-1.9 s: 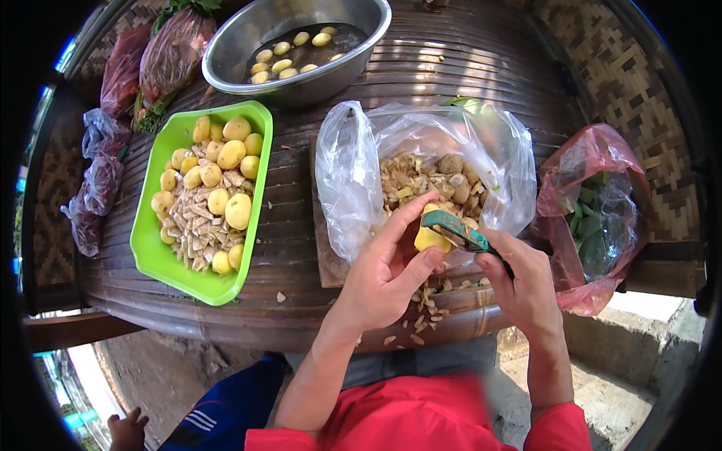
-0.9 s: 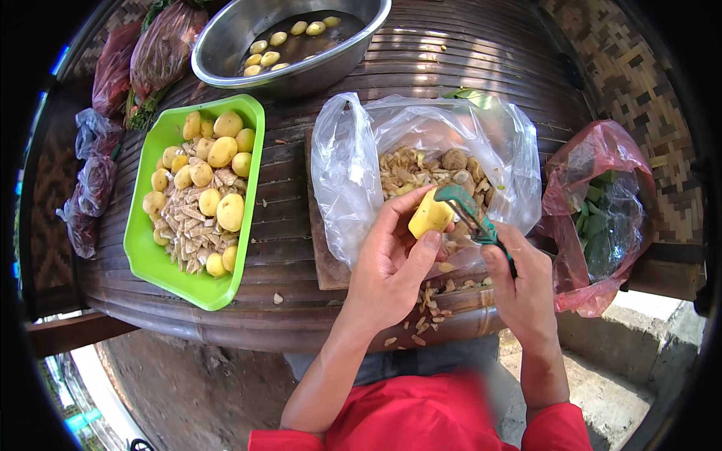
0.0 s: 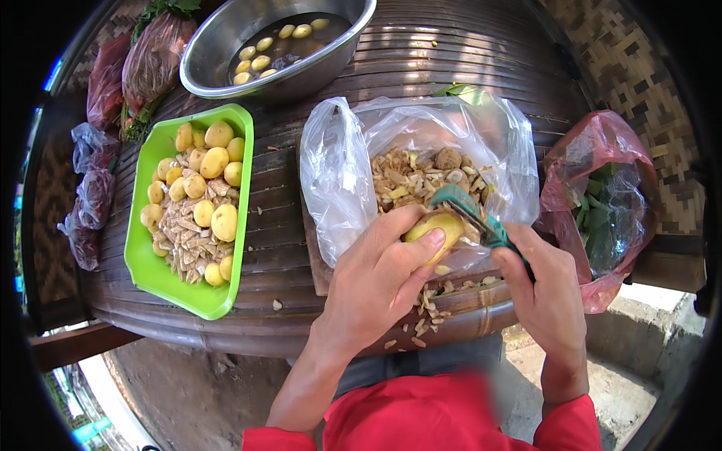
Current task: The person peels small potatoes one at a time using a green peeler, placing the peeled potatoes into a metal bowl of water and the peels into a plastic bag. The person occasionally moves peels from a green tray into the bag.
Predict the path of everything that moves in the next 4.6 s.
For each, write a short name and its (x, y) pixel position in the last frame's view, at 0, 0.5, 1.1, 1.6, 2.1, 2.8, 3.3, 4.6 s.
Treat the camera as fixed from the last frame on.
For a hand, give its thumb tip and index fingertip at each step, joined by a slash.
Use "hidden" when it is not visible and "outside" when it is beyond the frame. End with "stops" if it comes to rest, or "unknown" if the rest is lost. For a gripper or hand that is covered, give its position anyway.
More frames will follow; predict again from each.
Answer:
green vegetable peeler: (479, 222) (514, 213) (504, 236) (471, 267) (489, 243) (484, 244) (502, 214) (483, 224)
small oblong yellow potato: (435, 233) (447, 245) (431, 242) (423, 242) (428, 236) stops
left hand: (434, 254)/(434, 230) (442, 273)/(458, 240) (452, 281)/(422, 202) (442, 282)/(412, 199) (447, 278)/(410, 192) (442, 278)/(416, 200) (440, 269)/(413, 200) (430, 260)/(421, 210)
right hand: (501, 249)/(499, 227) (476, 248)/(473, 223) (456, 271)/(469, 240) (471, 296)/(473, 272) (483, 271)/(483, 245) (490, 260)/(492, 243) (497, 240)/(497, 224) (487, 255)/(492, 240)

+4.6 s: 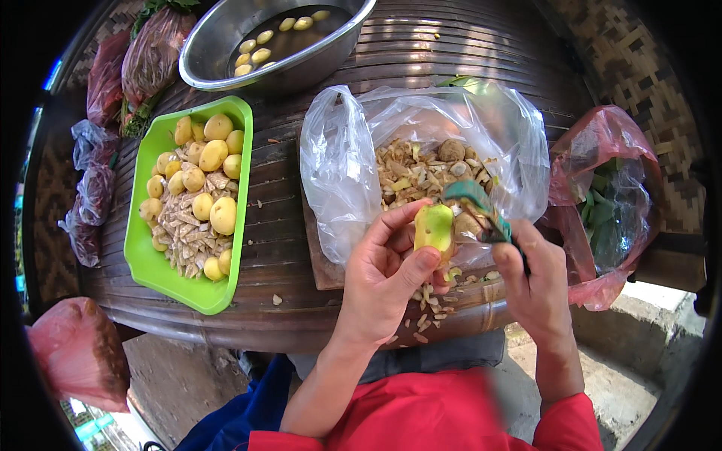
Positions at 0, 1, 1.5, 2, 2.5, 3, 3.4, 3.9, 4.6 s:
green vegetable peeler: (487, 218) (495, 221) (488, 210) (467, 262) (469, 258) (467, 244) (463, 258) (463, 243) (463, 248)
small oblong yellow potato: (433, 231) (462, 240) (444, 252) (428, 234) (424, 238) (429, 240) (428, 235) (424, 234) (415, 234)
left hand: (433, 254)/(424, 202) (460, 258)/(458, 207) (438, 302)/(449, 217) (450, 276)/(418, 201) (391, 230)/(428, 207) (392, 215)/(426, 212) (392, 211)/(413, 199) (398, 211)/(426, 187) (415, 257)/(401, 192)
right hand: (491, 250)/(496, 234) (478, 259)/(471, 234) (455, 266)/(453, 238) (470, 285)/(461, 266) (472, 281)/(470, 255) (463, 269)/(469, 248) (460, 280)/(466, 256) (466, 270)/(466, 248) (461, 274)/(461, 255)

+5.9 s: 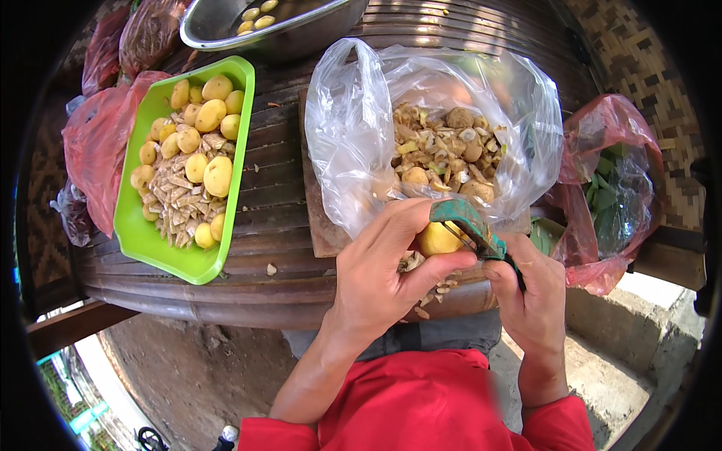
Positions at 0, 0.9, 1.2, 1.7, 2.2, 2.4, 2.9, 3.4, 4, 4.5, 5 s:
green vegetable peeler: (479, 237) (466, 229) (467, 206) (476, 224) (485, 194) (475, 209) (492, 190) (463, 219) (515, 199) (514, 171) (523, 180)
small oblong yellow potato: (440, 236) (432, 221) (439, 220) (441, 215) (439, 226) (432, 208) (382, 153) hidden hidden hidden hidden
left hand: (465, 259)/(442, 208) (441, 236)/(422, 195) (444, 240)/(427, 198) (451, 243)/(427, 188) (454, 248)/(421, 200) (449, 237)/(413, 190) (412, 191)/(354, 112) outside (398, 207)/(438, 160) (452, 137)/(452, 125) (459, 144)/(465, 104)
right hand: (481, 264)/(485, 238) (467, 260)/(466, 236) (467, 242)/(467, 222) (478, 251)/(474, 234) (487, 227)/(487, 213) (482, 237)/(472, 227) (493, 215)/(489, 218) (468, 241)/(455, 244) (511, 219)/(494, 212) (519, 201)/(520, 188) (521, 207)/(514, 198)

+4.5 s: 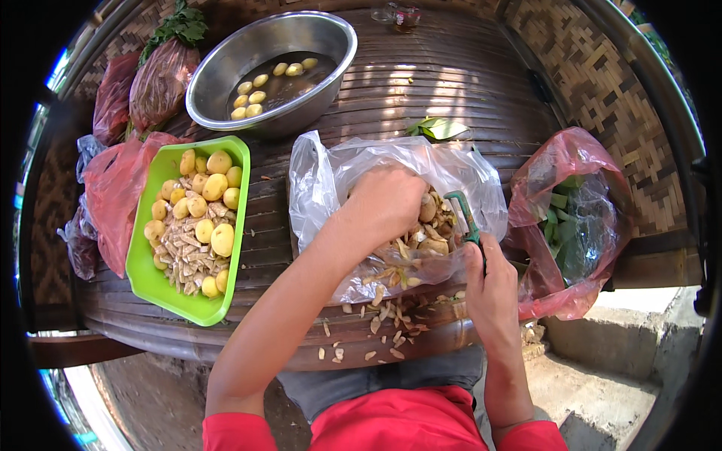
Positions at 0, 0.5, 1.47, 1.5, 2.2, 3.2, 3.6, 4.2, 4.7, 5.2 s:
green vegetable peeler: (466, 224) (474, 231) (429, 244) (428, 245) (445, 246) (440, 263) (441, 252) (439, 233) (445, 249) (439, 231)
small round brown potato: (422, 188) (416, 190) (386, 226) (388, 228) (402, 240) (405, 248) (401, 242) stops
left hand: (413, 201)/(414, 190) (412, 210)/(418, 174) (400, 253)/(385, 211) (400, 254)/(386, 212) (417, 265)/(397, 213) (418, 277)/(400, 223) (407, 266)/(393, 216) (410, 275)/(391, 232) (409, 266)/(388, 222) (416, 271)/(391, 229)
right hand: (471, 249)/(473, 238) (472, 255)/(467, 247) (432, 269)/(435, 247) (433, 269)/(435, 246) (446, 269)/(445, 248) (444, 284)/(445, 259) (444, 277)/(448, 254) (442, 257)/(445, 239) (442, 273)/(444, 250) (444, 251)/(447, 233)

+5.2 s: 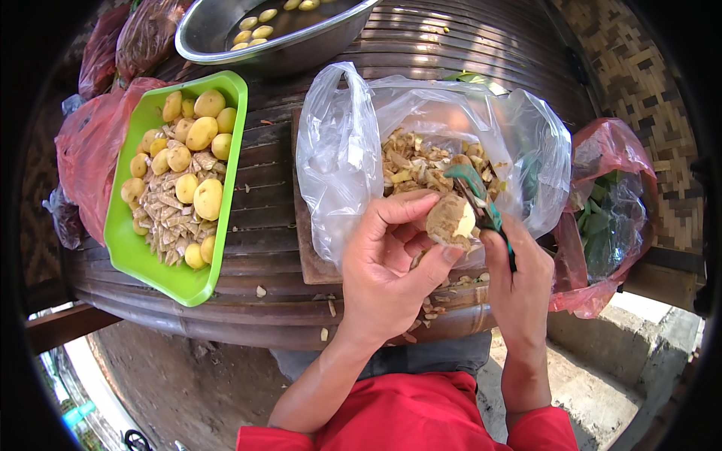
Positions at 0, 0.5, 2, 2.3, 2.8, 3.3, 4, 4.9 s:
green vegetable peeler: (483, 206) (474, 226) (494, 226) (501, 190) (519, 192) (498, 202) (503, 196) (496, 213)
small round brown potato: (451, 220) (449, 211) (439, 211) (452, 221) (452, 230) (434, 212) (442, 221) (446, 232)
left hand: (459, 257)/(436, 200) (444, 242)/(426, 184) (452, 239)/(432, 180) (457, 252)/(442, 189) (458, 260)/(445, 201) (441, 241)/(419, 180) (450, 248)/(425, 189) (447, 248)/(438, 196)
right hand: (488, 232)/(491, 210) (477, 254)/(482, 225) (494, 245)/(485, 229) (501, 218)/(493, 209) (467, 242)/(478, 212) (494, 228)/(481, 205) (495, 236)/(497, 222) (463, 256)/(478, 224)

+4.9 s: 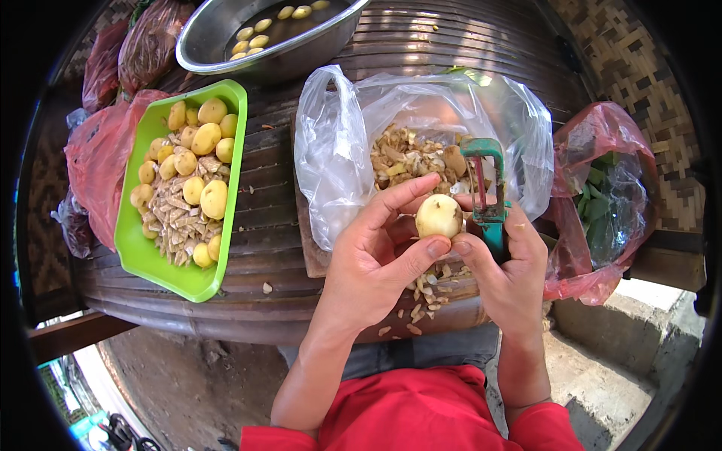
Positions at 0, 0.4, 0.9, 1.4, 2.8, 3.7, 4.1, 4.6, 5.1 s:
green vegetable peeler: (487, 197) (476, 227) (464, 226) (465, 233) (459, 173) (510, 217) (466, 253) (494, 226) (463, 230)
small round brown potato: (439, 218) (438, 213) (453, 214) (438, 207) (442, 234) (440, 226) (415, 227) (412, 218) (420, 225)
left hand: (439, 232)/(429, 184) (442, 248)/(425, 183) (441, 239)/(442, 182) (441, 241)/(428, 180) (431, 253)/(424, 195) (438, 259)/(416, 187) (427, 261)/(405, 197) (423, 249)/(390, 179) (433, 262)/(407, 186)
right hand: (458, 241)/(472, 210) (470, 259)/(473, 236) (465, 254)/(462, 240) (464, 256)/(468, 237) (467, 204)/(471, 200) (438, 254)/(467, 214) (454, 283)/(458, 253) (483, 247)/(478, 222) (468, 252)/(471, 225)

